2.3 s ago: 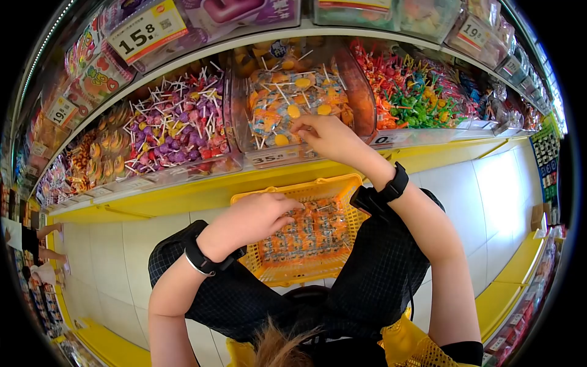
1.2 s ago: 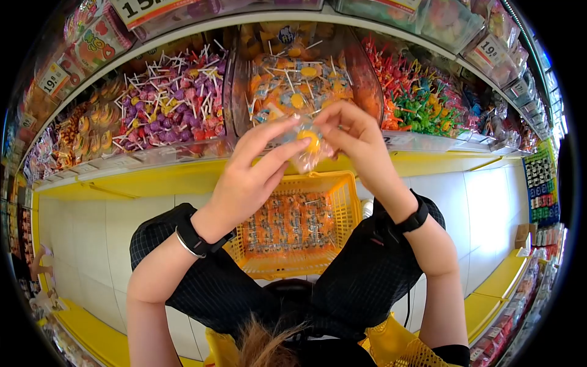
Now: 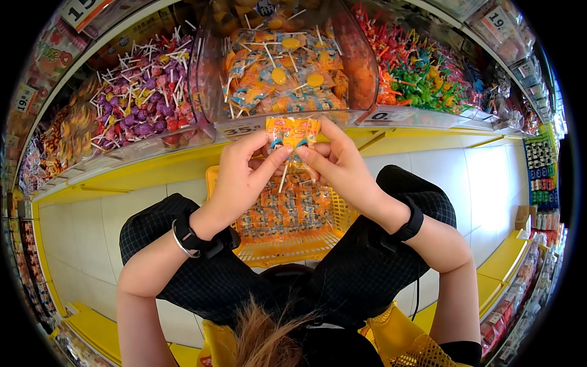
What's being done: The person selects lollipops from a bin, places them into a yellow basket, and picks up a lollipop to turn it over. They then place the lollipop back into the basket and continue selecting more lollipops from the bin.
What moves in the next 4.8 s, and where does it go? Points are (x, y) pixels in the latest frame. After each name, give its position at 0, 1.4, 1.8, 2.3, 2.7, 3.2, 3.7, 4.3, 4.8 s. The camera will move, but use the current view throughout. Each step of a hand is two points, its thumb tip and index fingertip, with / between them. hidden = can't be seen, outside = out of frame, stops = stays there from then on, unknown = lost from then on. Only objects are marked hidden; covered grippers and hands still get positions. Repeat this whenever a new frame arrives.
orange cartoon-wrapped lollipop: (293, 136) (284, 142) (288, 142) (290, 147) (298, 149) (295, 158) (290, 154) (295, 148) (295, 149)
left hand: (287, 150)/(288, 142) (284, 156)/(286, 145) (285, 159)/(285, 144) (289, 160)/(288, 145) (292, 167)/(294, 148) (285, 167)/(283, 146) (276, 157)/(271, 141) (285, 161)/(276, 145) (289, 161)/(281, 142)
right hand: (300, 146)/(302, 134) (297, 158)/(308, 141) (295, 155)/(293, 143) (303, 161)/(301, 133) (309, 162)/(304, 136) (304, 179)/(294, 159) (301, 142)/(295, 156) (292, 167)/(296, 164) (294, 163)/(299, 152)

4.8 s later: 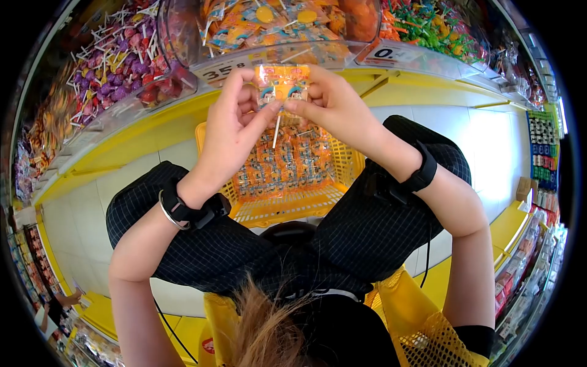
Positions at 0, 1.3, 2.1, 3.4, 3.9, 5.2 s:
orange cartoon-wrapped lollipop: (283, 85) (303, 148) hidden hidden hidden hidden
left hand: (276, 99)/(265, 78) (306, 149)/(304, 139) (299, 143)/(298, 132) (295, 145)/(300, 135) (298, 141)/(306, 136) (253, 123)/(269, 109)
right hand: (283, 101)/(289, 90) (362, 111)/(355, 111) (398, 113)/(395, 119) (398, 103)/(397, 109) (391, 53)/(388, 52) (316, 32)/(313, 21)

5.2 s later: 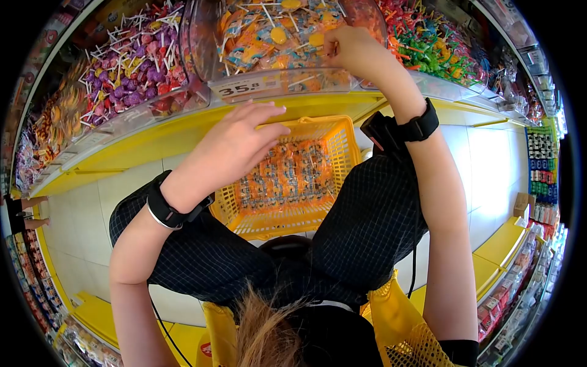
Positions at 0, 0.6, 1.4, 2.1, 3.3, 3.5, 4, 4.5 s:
orange cartoon-wrapped lollipop: hidden (321, 74) (300, 140) (296, 144) (284, 129) (286, 128) (283, 132) (289, 135)
left hand: (267, 139)/(283, 128) (237, 102)/(253, 77) (288, 132)/(286, 125) (288, 133)/(286, 127) (271, 116)/(270, 112) (274, 120)/(276, 107) (271, 117)/(276, 100) (282, 136)/(283, 120)
right hand: (330, 57)/(327, 46) (327, 61)/(331, 57) (296, 115)/(301, 106) (292, 118)/(297, 109) (290, 112)/(287, 107) (291, 113)/(290, 108) (289, 114)/(289, 111) (297, 118)/(299, 119)

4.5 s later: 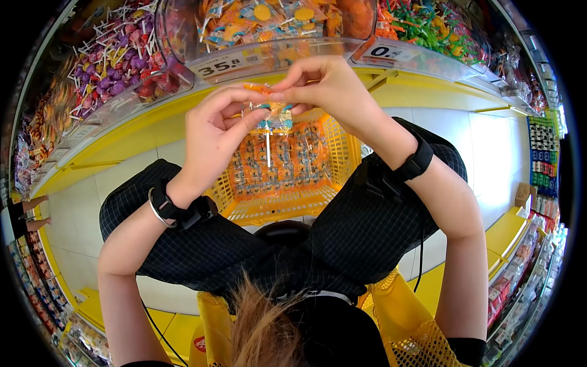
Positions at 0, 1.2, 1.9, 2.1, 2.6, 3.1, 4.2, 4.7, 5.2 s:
orange cartoon-wrapped lollipop: (269, 110) (282, 133) hidden hidden hidden hidden hidden hidden hidden
orange cartoon-wrapped lollipop: (304, 14) (304, 14) (304, 14) (304, 14) (304, 14) (304, 14) hidden (275, 15) (256, 35)
left hand: (261, 111)/(262, 94) (288, 132)/(286, 127) (294, 136)/(292, 130) (301, 149)/(297, 132) (299, 147)/(296, 129) (284, 141)/(287, 128) (246, 95)/(255, 89) (252, 92)/(261, 87) (221, 54)/(229, 45)
right hand: (276, 92)/(279, 92) (376, 96)/(373, 92) (369, 94)/(371, 89) (368, 95)/(371, 91) (365, 93)/(368, 89) (351, 44)/(355, 43) (282, 42)/(284, 26) (287, 4)/(296, 1) (277, 29)/(287, 26)

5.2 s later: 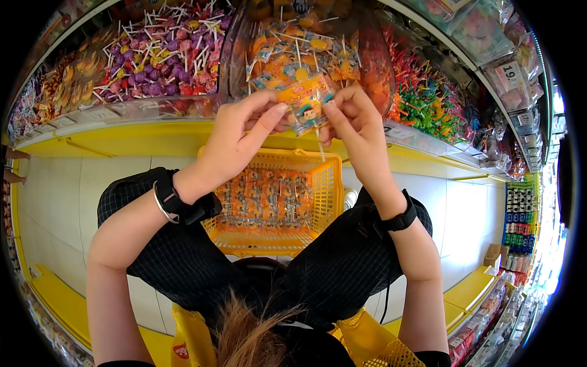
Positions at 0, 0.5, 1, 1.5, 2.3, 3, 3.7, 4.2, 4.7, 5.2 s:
orange cartoon-wrapped lollipop: (305, 101) (303, 117) (297, 124) (299, 124) (292, 117) (295, 132) (300, 138) (294, 164) hidden hidden
left hand: (281, 110)/(285, 103) (286, 124)/(288, 110) (286, 126)/(275, 126) (287, 128)/(279, 125) (281, 125)/(275, 120) (283, 139)/(277, 130) (289, 155)/(293, 145) (284, 174)/(285, 167) (267, 178)/(267, 173) (265, 180)/(264, 174)
right hand: (327, 106)/(334, 106) (303, 133)/(305, 120) (297, 128)/(296, 116) (299, 130)/(303, 113) (293, 133)/(314, 142) (300, 136)/(307, 124) (309, 149)/(315, 144) (309, 165)/(312, 166) (317, 162)/(319, 159) (347, 164)/(353, 162)

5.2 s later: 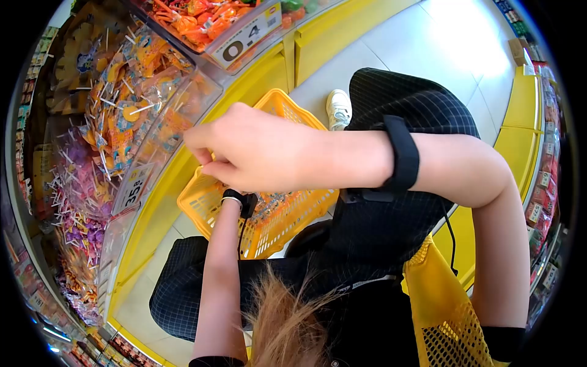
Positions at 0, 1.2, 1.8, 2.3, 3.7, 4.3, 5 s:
orange cartoon-wrapped lollipop: hidden hidden hidden hidden (76, 196) (119, 196) (127, 215)
left hand: (252, 160)/(247, 156) (256, 164)/(250, 152) (188, 191)/(195, 176) (112, 153)/(118, 136) (85, 215)/(81, 204) (117, 206)/(122, 217) (117, 217)/(116, 212)
right hand: (217, 163)/(221, 154) (169, 160)/(172, 160) (143, 109)/(144, 98) (156, 108)/(152, 101) (91, 192)/(93, 176) (109, 191)/(114, 177) (112, 213)/(122, 201)

